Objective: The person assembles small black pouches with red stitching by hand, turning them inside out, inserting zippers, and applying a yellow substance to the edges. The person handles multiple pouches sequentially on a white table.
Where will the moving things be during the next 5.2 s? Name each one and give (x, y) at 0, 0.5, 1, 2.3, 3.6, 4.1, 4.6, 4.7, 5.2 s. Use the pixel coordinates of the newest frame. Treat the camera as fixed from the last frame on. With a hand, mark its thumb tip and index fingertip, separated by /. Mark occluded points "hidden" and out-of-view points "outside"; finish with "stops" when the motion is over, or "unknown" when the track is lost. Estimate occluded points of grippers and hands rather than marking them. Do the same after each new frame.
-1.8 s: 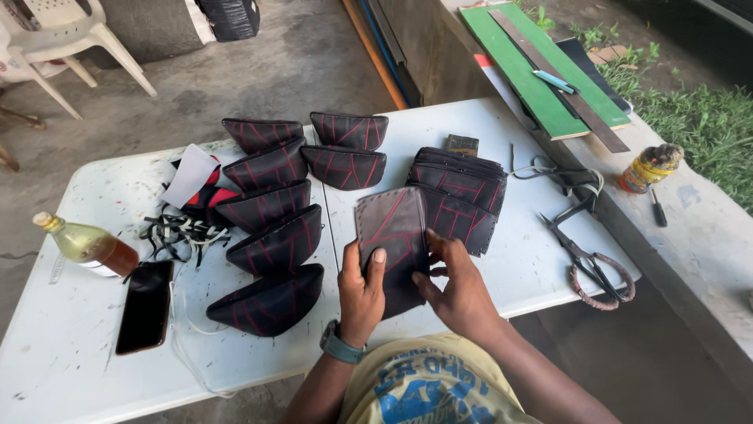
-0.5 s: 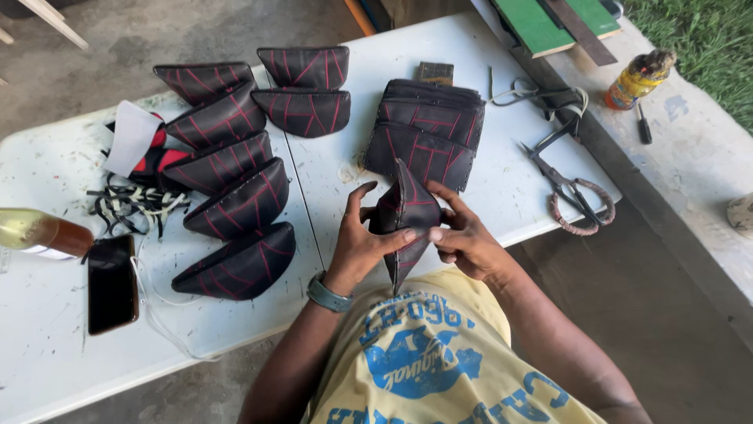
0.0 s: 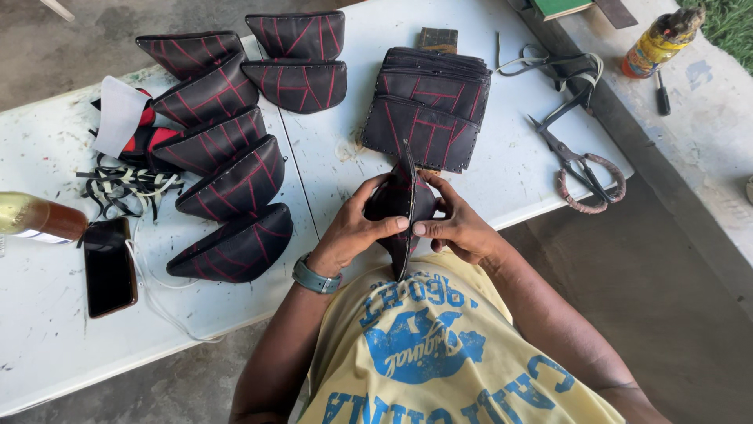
black zippered pouch with red stitching: (401, 210) (400, 208) (399, 214) (394, 225) stops
left hand: (404, 221)/(394, 176) (402, 241)/(388, 175) (388, 205)/(373, 178) (390, 193)/(384, 186) (386, 174)/(389, 149) (390, 176)/(388, 160) (386, 175)/(386, 165) (388, 177)/(383, 169) (379, 172)/(376, 163)
right hand: (416, 229)/(422, 172) (408, 227)/(418, 170) (400, 227)/(407, 175) (399, 199)/(401, 183) (403, 185)/(400, 157) (401, 179)/(400, 170) (399, 178)/(394, 168) stops

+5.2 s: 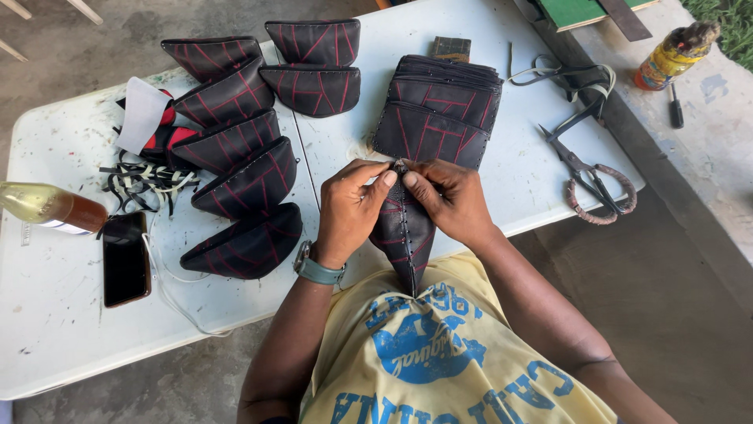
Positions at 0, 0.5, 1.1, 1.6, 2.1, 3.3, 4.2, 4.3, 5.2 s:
black zippered pouch with red stitching: (404, 228) (404, 212) (392, 235) (389, 227) (383, 210) (436, 206) (450, 213) (452, 215) (459, 228)
left hand: (391, 173)/(388, 164) (370, 161)/(372, 150) (401, 255)/(397, 242) (383, 232)/(386, 231) (378, 218)/(360, 223) (402, 228)/(394, 226) (449, 196)/(448, 174) (448, 196)/(446, 176) (462, 196)/(464, 180)
right hand: (407, 177)/(407, 173) (419, 169)/(423, 158) (408, 246)/(395, 236) (405, 225)/(403, 228) (395, 224)/(401, 217) (431, 217)/(439, 166) (462, 219)/(465, 203) (462, 217)/(466, 183) (487, 201)/(474, 203)

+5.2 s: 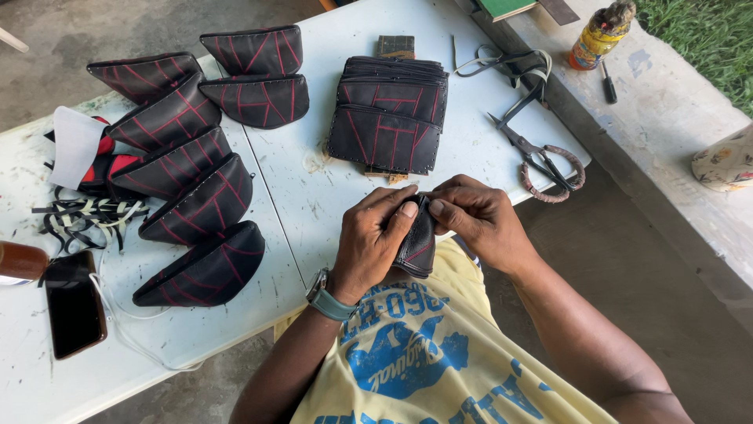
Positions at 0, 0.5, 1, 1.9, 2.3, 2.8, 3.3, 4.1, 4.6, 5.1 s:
black zippered pouch with red stitching: (414, 236) (429, 236) (384, 216) (343, 222) (339, 222) (340, 221) (342, 224) (349, 219) (352, 220) (325, 241)
left hand: (411, 204)/(414, 187) (422, 206)/(423, 195) (371, 219)/(376, 194) (339, 239)/(324, 230) (331, 240)/(319, 230) (333, 239)/(317, 230) (326, 242)/(319, 220) (333, 244)/(329, 214) (340, 250)/(334, 226) (310, 270)/(346, 213)
right hand: (438, 205)/(427, 208) (436, 207)/(442, 213) (402, 240)/(404, 178) (367, 236)/(352, 211) (351, 234)/(342, 214) (348, 232)/(340, 212) (340, 263)/(327, 221) (351, 254)/(337, 224) (341, 259)/(329, 241) (354, 262)/(341, 234)

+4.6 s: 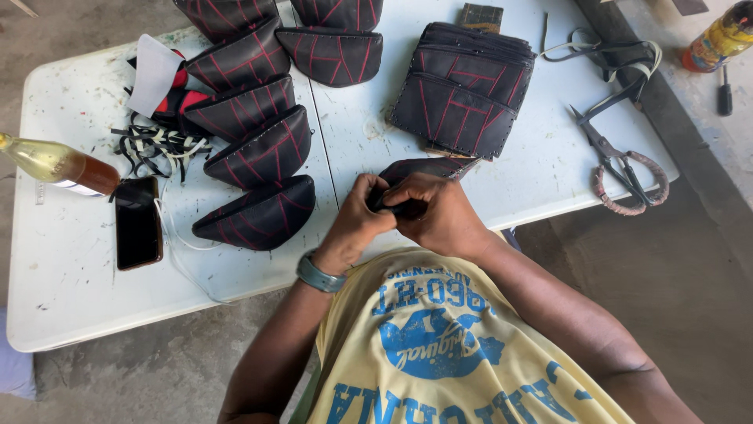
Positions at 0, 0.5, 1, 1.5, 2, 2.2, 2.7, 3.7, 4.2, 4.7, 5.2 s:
black zippered pouch with red stitching: (412, 186) (390, 201) (373, 165) (366, 165) (379, 165) (369, 158) (363, 157) (380, 163) (339, 157) (380, 176) (387, 162)
left hand: (393, 215)/(390, 189) (370, 227)/(413, 177) (396, 229)/(405, 189) (411, 226)/(413, 187) (402, 224)/(405, 178) (403, 223)/(408, 196) (411, 223)/(418, 198) (380, 219)/(386, 183) (403, 225)/(408, 203) (422, 229)/(429, 199) (389, 226)/(397, 187)
right hand: (396, 223)/(387, 203) (417, 228)/(410, 197) (454, 214)/(451, 201) (441, 206)/(443, 196) (451, 192)/(447, 179) (463, 195)/(459, 183) (459, 207)/(464, 195) (441, 228)/(445, 217) (462, 206)/(455, 193) (435, 194)/(455, 184) (430, 225)/(440, 211)

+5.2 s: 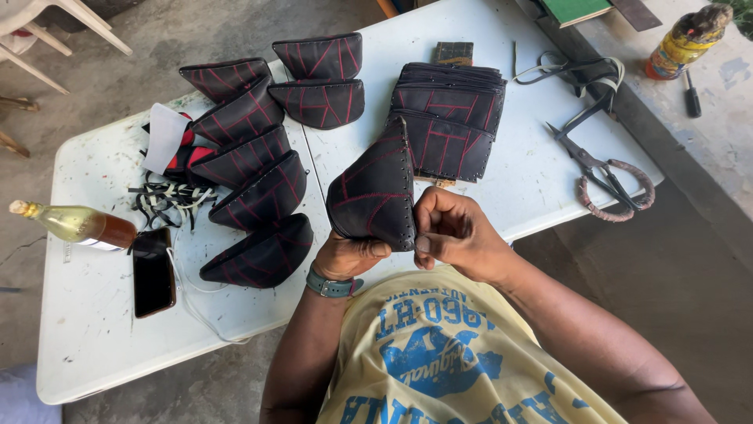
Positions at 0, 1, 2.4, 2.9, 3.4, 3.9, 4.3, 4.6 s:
black zippered pouch with red stitching: (375, 192) (408, 230) (404, 246) (401, 250) (399, 254) (405, 216) (417, 230) (411, 224)
left hand: (384, 251)/(388, 214) (408, 197)/(405, 158) (401, 202)/(404, 172) (389, 201)/(390, 183) (383, 199)/(385, 184) (391, 230)/(399, 225) (415, 230)/(413, 232) (410, 225)/(401, 231)
right hand: (419, 246)/(427, 232) (429, 203)/(419, 174) (417, 198)/(408, 179) (403, 205)/(397, 190) (392, 205)/(394, 197) (425, 230)/(405, 178) (423, 239)/(440, 239) (428, 231)/(430, 231)

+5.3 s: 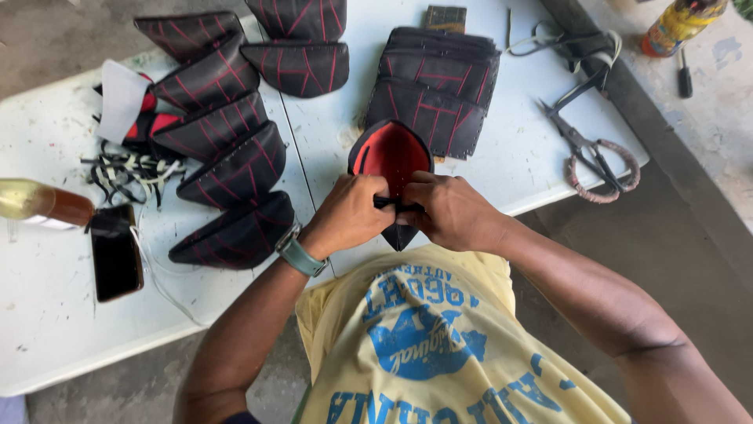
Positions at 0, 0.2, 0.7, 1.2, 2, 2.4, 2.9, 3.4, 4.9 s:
black zippered pouch with red stitching: (392, 179) (394, 199) (392, 191) (388, 185) (407, 187) (419, 179) (421, 186) (427, 194) (390, 198)
left hand: (394, 205)/(381, 200) (390, 225)/(379, 211) (389, 214)/(373, 198) (394, 222)/(384, 202) (377, 202)/(375, 189) (410, 170)/(400, 140) (421, 177)/(414, 153) (425, 162)/(425, 150) (392, 225)/(394, 181)
right hand: (403, 216)/(409, 205) (409, 201)/(417, 203) (399, 207)/(404, 203) (388, 221)/(382, 196) (424, 178)/(419, 156) (436, 174)/(439, 158) (434, 185)/(433, 165) (449, 169)/(439, 167) (391, 222)/(387, 186)

